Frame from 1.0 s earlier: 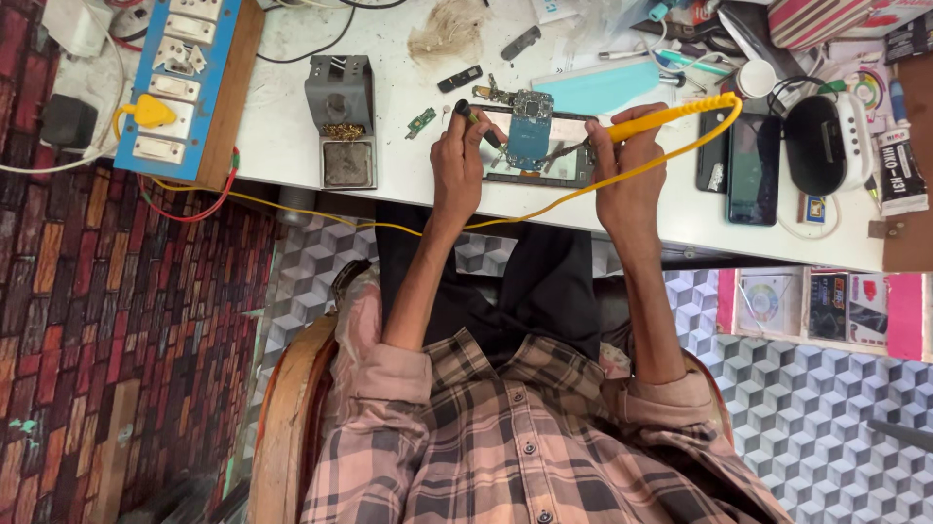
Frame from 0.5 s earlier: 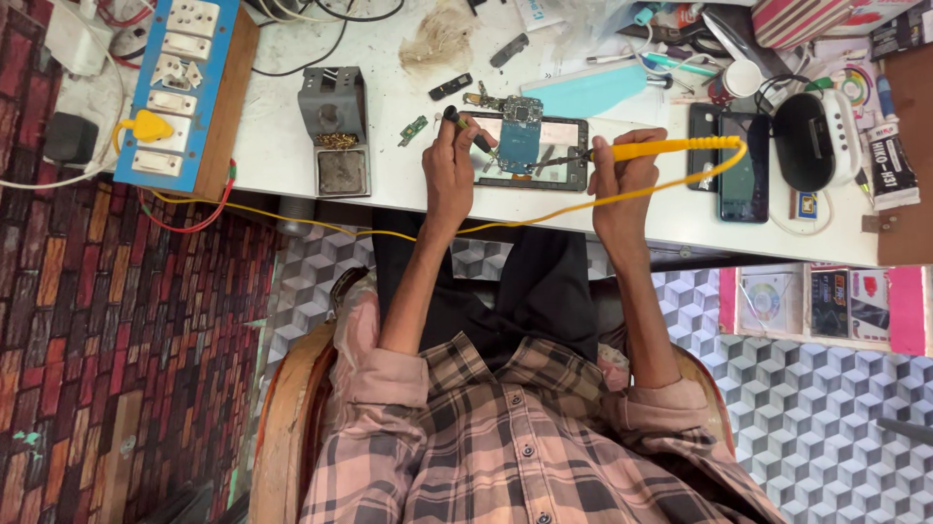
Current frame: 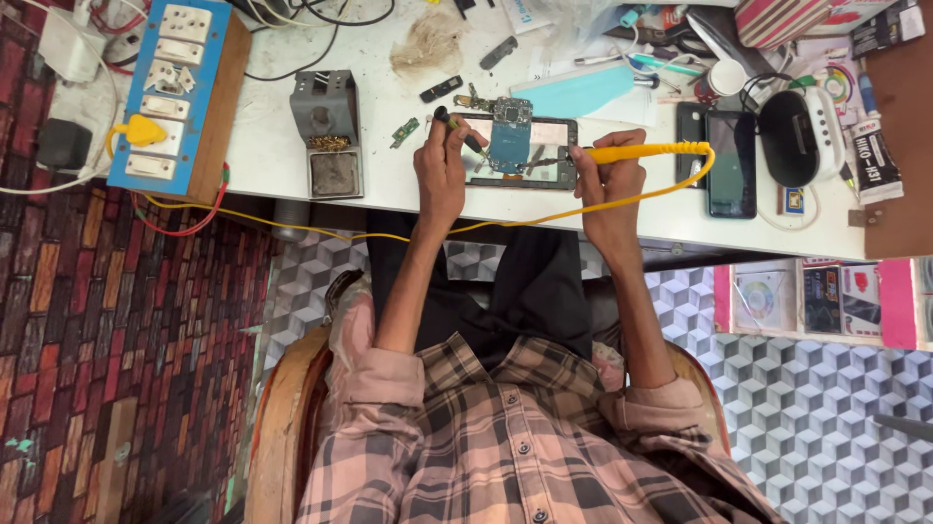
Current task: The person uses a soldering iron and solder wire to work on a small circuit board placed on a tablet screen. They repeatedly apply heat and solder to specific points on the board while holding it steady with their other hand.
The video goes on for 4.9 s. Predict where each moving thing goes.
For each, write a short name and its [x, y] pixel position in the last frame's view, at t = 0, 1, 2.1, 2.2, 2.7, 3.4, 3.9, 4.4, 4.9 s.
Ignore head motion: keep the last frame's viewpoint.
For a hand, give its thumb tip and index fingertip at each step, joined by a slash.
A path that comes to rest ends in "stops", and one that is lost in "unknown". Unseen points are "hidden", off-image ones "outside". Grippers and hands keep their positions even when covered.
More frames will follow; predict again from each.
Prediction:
yellow soldering iron: [612, 153] [628, 169] [626, 173] [623, 173] [623, 170] [612, 156] [607, 154] [623, 165] [627, 172]
right hand: [576, 150]/[601, 152] [636, 156]/[625, 162] [637, 158]/[624, 167] [634, 159]/[624, 166] [620, 153]/[621, 160] [595, 132]/[602, 153] [581, 131]/[593, 152] [638, 145]/[628, 160] [638, 154]/[625, 170]

